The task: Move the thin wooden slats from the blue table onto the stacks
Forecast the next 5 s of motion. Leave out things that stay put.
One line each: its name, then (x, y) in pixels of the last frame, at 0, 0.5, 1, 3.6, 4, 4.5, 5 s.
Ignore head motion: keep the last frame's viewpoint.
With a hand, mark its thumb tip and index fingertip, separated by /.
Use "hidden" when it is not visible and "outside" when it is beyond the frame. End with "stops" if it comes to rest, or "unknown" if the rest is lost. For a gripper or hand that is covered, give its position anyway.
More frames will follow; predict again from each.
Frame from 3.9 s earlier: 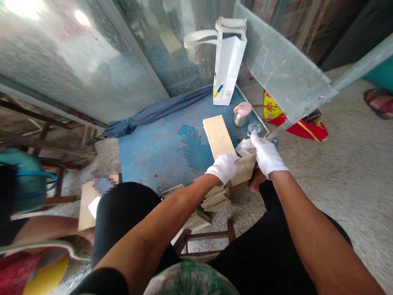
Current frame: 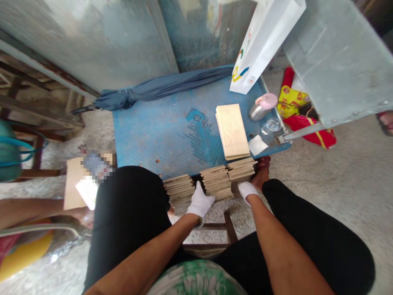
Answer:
thin wooden slat: (233, 130) (233, 130) (231, 128) (254, 173) (250, 175) (243, 178) (242, 177)
left hand: (212, 198)/(198, 180) (225, 199)/(214, 167) (224, 195)/(210, 162) (260, 175)/(260, 169) (252, 179)/(252, 167) (228, 202)/(215, 166) (227, 201)/(215, 166)

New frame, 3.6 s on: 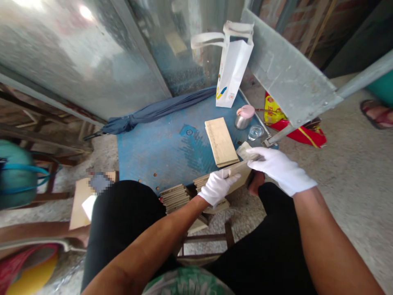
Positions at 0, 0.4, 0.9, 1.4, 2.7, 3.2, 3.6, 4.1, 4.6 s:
thin wooden slat: (236, 175) (235, 178) (233, 183) (234, 183) (233, 187) (233, 187) (233, 187) (233, 187) hidden
left hand: (241, 177)/(242, 172) (238, 183)/(239, 171) (222, 209)/(208, 175) (222, 208)/(208, 175) (215, 198)/(209, 178) (217, 198)/(210, 177) (218, 202)/(209, 177) (220, 208)/(208, 176) (216, 206)/(208, 176)
right hand: (248, 163)/(247, 152) (249, 174)/(248, 172) (239, 183)/(239, 181) (240, 184)/(241, 180) unknown

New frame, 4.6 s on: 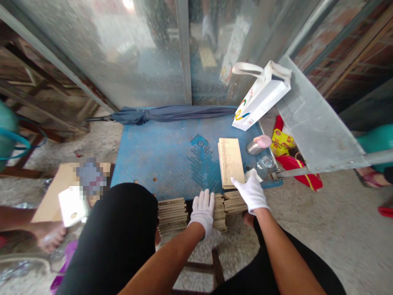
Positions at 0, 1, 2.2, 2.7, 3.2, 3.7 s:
thin wooden slat: (232, 161) (232, 158) (232, 168) (214, 181) (210, 241) (225, 263)
left hand: (215, 232)/(212, 195) (211, 221)/(213, 196) (221, 180)/(218, 177) (205, 173)/(205, 172) (204, 234)/(202, 229) unknown

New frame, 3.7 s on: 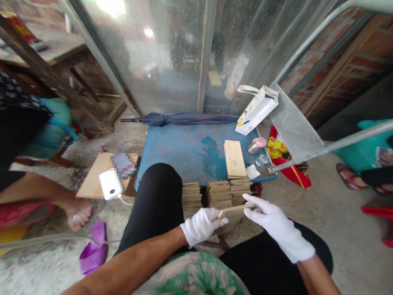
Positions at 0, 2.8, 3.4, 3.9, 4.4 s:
thin wooden slat: (235, 158) (235, 158) (235, 157) (228, 170) (217, 192)
right hand: (247, 211)/(244, 196) (232, 171)/(248, 166) (226, 170)/(243, 161) unknown

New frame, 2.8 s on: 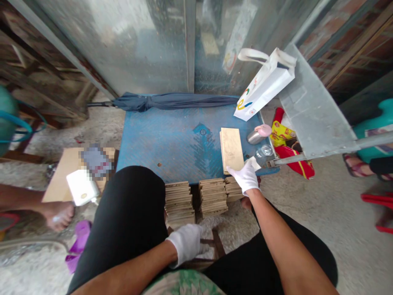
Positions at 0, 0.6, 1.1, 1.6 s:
thin wooden slat: (232, 149) (232, 148) (222, 166) (207, 200)
left hand: (207, 249)/(202, 239) (204, 250)/(202, 242) (213, 238)/(209, 233) (200, 192)/(207, 194)
right hand: (228, 168)/(248, 160) (222, 165)/(241, 153) unknown

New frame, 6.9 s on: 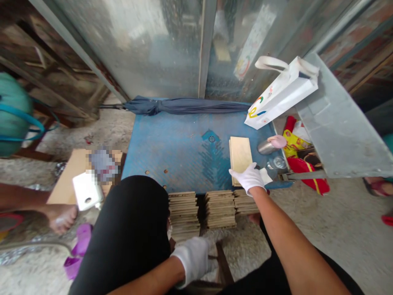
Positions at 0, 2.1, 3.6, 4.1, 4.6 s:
thin wooden slat: (242, 158) (227, 233) (257, 230) (252, 219) (252, 218)
left hand: (213, 265)/(209, 254) (226, 227)/(225, 225) (218, 272)/(213, 260) unknown
right hand: (230, 171)/(257, 163) (240, 240)/(256, 213) (266, 234)/(263, 230) (254, 222)/(251, 216) (255, 221)/(254, 216)

